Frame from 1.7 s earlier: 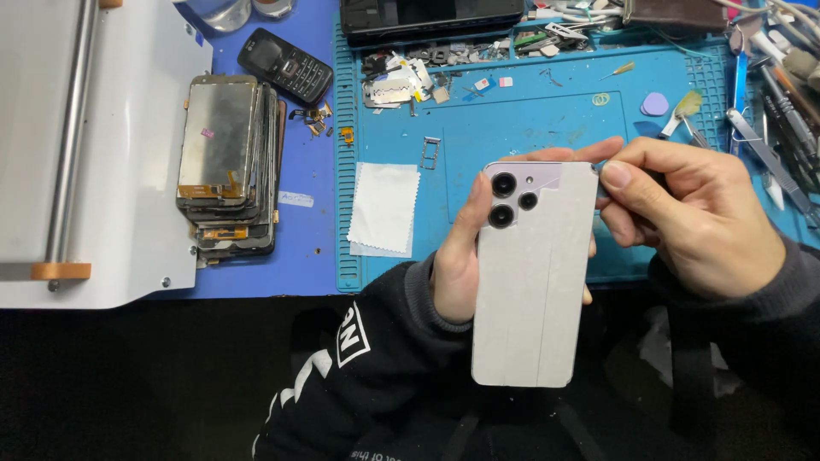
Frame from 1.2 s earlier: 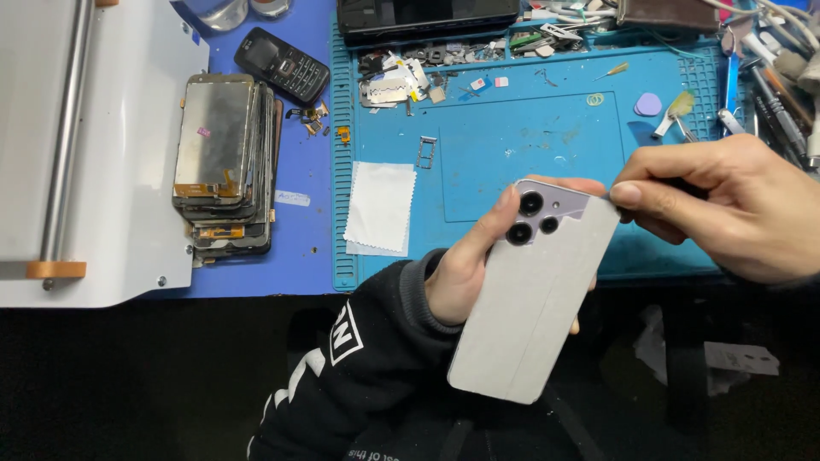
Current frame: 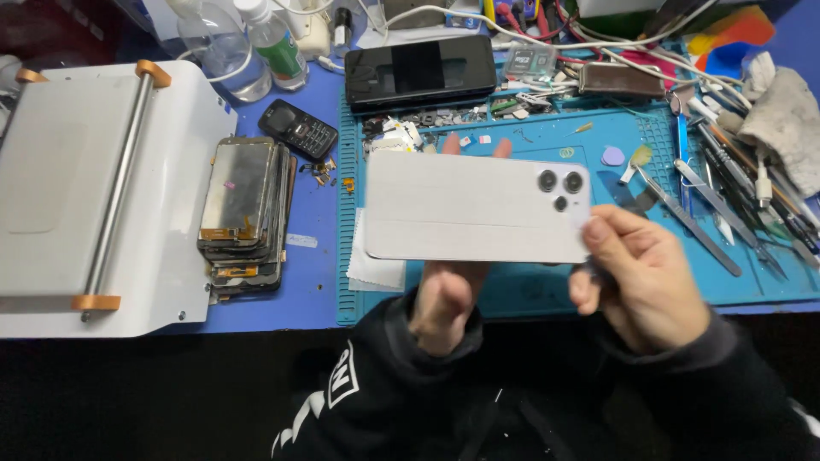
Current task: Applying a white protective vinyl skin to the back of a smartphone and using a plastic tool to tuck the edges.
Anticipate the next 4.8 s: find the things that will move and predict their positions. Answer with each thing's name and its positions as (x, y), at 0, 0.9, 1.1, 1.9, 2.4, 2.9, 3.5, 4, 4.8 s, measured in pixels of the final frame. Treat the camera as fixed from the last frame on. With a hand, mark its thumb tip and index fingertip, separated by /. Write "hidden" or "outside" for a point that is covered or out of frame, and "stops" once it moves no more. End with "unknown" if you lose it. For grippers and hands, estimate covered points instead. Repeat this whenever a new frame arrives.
smartphone with white back skin: (477, 207) (440, 212) (430, 233) (436, 225) (435, 254) (439, 255) (439, 258) (441, 269) (439, 239)
left hand: (402, 267)/(459, 143) (405, 208)/(455, 191) (418, 219)/(450, 199) (433, 225)/(456, 197) (452, 240)/(446, 201) (453, 242)/(449, 203) (462, 247)/(446, 207) (473, 252)/(447, 214) (461, 242)/(464, 207)
right hand: (592, 227)/(565, 227) (530, 275)/(521, 306) (537, 269)/(526, 299) (534, 275)/(528, 306) (545, 265)/(538, 294) (548, 260)/(537, 287) (550, 259)/(539, 281) (555, 258)/(546, 282) (543, 272)/(534, 295)

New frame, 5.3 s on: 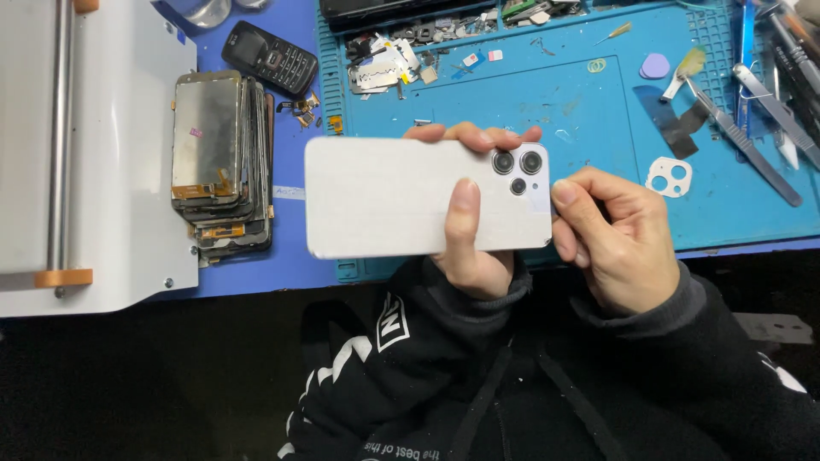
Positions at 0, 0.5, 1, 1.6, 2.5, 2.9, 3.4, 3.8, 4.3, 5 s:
smartphone with white back skin: (427, 197) (434, 205) (430, 223) (432, 186) (424, 196) (420, 191) (422, 185) (420, 181) (424, 177) (432, 215)
left hand: (468, 187)/(452, 134) (490, 187)/(461, 136) (490, 202)/(445, 154) (483, 187)/(462, 133) (436, 203)/(460, 149) (426, 195)/(458, 146) (428, 185)/(458, 139) (434, 188)/(459, 140) (448, 184)/(469, 136) (459, 206)/(455, 148)
right hand: (559, 191)/(544, 216) (564, 184)/(550, 207) (577, 190)/(564, 214) (566, 202)/(552, 227) (560, 212)/(554, 237) (552, 219)/(550, 245) (551, 214)/(545, 235) (557, 215)/(550, 237) (556, 212)/(548, 235) (570, 193)/(555, 206)

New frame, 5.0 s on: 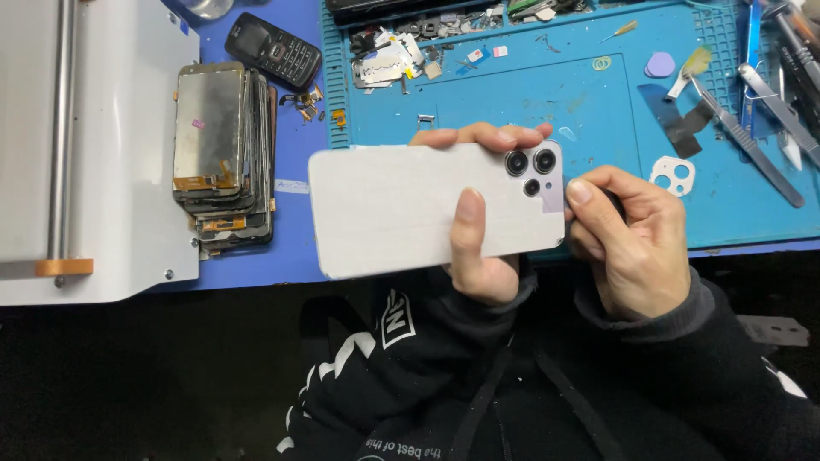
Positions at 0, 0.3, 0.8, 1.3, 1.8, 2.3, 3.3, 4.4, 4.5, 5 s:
smartphone with white back skin: (437, 209) (434, 167) (445, 238) (433, 219) (432, 185) (432, 190) (440, 195) (444, 192) (443, 183) (444, 182)
left hand: (465, 199)/(461, 142) (434, 173)/(466, 131) (487, 231)/(459, 167) (468, 216)/(452, 159) (424, 192)/(469, 143) (432, 205)/(472, 145) (436, 207)/(487, 150) (445, 212)/(490, 133) (440, 199)/(492, 130) (445, 200)/(498, 133)
right hand: (575, 190)/(560, 204) (571, 196)/(561, 218) (585, 187)/(574, 201) (575, 205)/(562, 221) (570, 203)/(562, 229) (573, 209)/(557, 231) (584, 197)/(569, 218) stops

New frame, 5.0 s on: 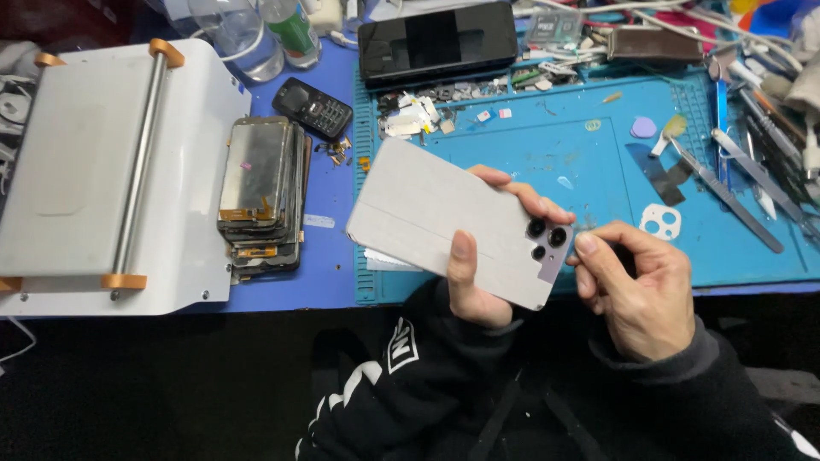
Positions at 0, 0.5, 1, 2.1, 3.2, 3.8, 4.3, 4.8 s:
smartphone with white back skin: (460, 224) (459, 220) (471, 198) (479, 189) (506, 208) (465, 196) (460, 194) (484, 197)
thin blue plastic pry tool: (578, 233) (579, 235) (581, 250) (574, 265) (565, 296) (604, 266) hidden hidden
left hand: (461, 238)/(504, 185) (459, 236)/(508, 194) (387, 216)/(505, 158) (417, 200)/(523, 188) (444, 178)/(543, 195) (401, 197)/(497, 179) (400, 213)/(481, 174) (471, 221)/(476, 169)
right hand: (583, 237)/(573, 255) (586, 238)/(577, 258) (590, 255)/(569, 253) (580, 263)/(571, 277) (569, 291)/(567, 303) (612, 260)/(593, 262) (635, 244)/(611, 249) (613, 228)/(605, 195)

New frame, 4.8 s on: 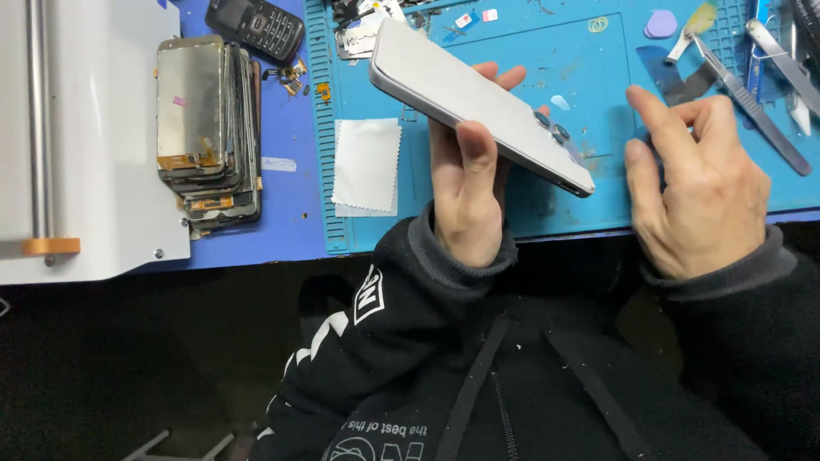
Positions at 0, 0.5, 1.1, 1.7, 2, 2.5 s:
smartphone with white back skin: (480, 109) (479, 110) (477, 113) (475, 121) (489, 140) (506, 182)
left hand: (463, 139)/(470, 75) (537, 157)/(422, 66) (569, 175)/(433, 73) (582, 177)/(437, 77) (578, 192)/(384, 91) (523, 235)/(372, 152)
right hand: (638, 144)/(632, 101) (646, 165)/(663, 146) (541, 173)/(552, 144) (545, 166)/(538, 147) (565, 182)/(542, 170) (532, 266)/(507, 216)

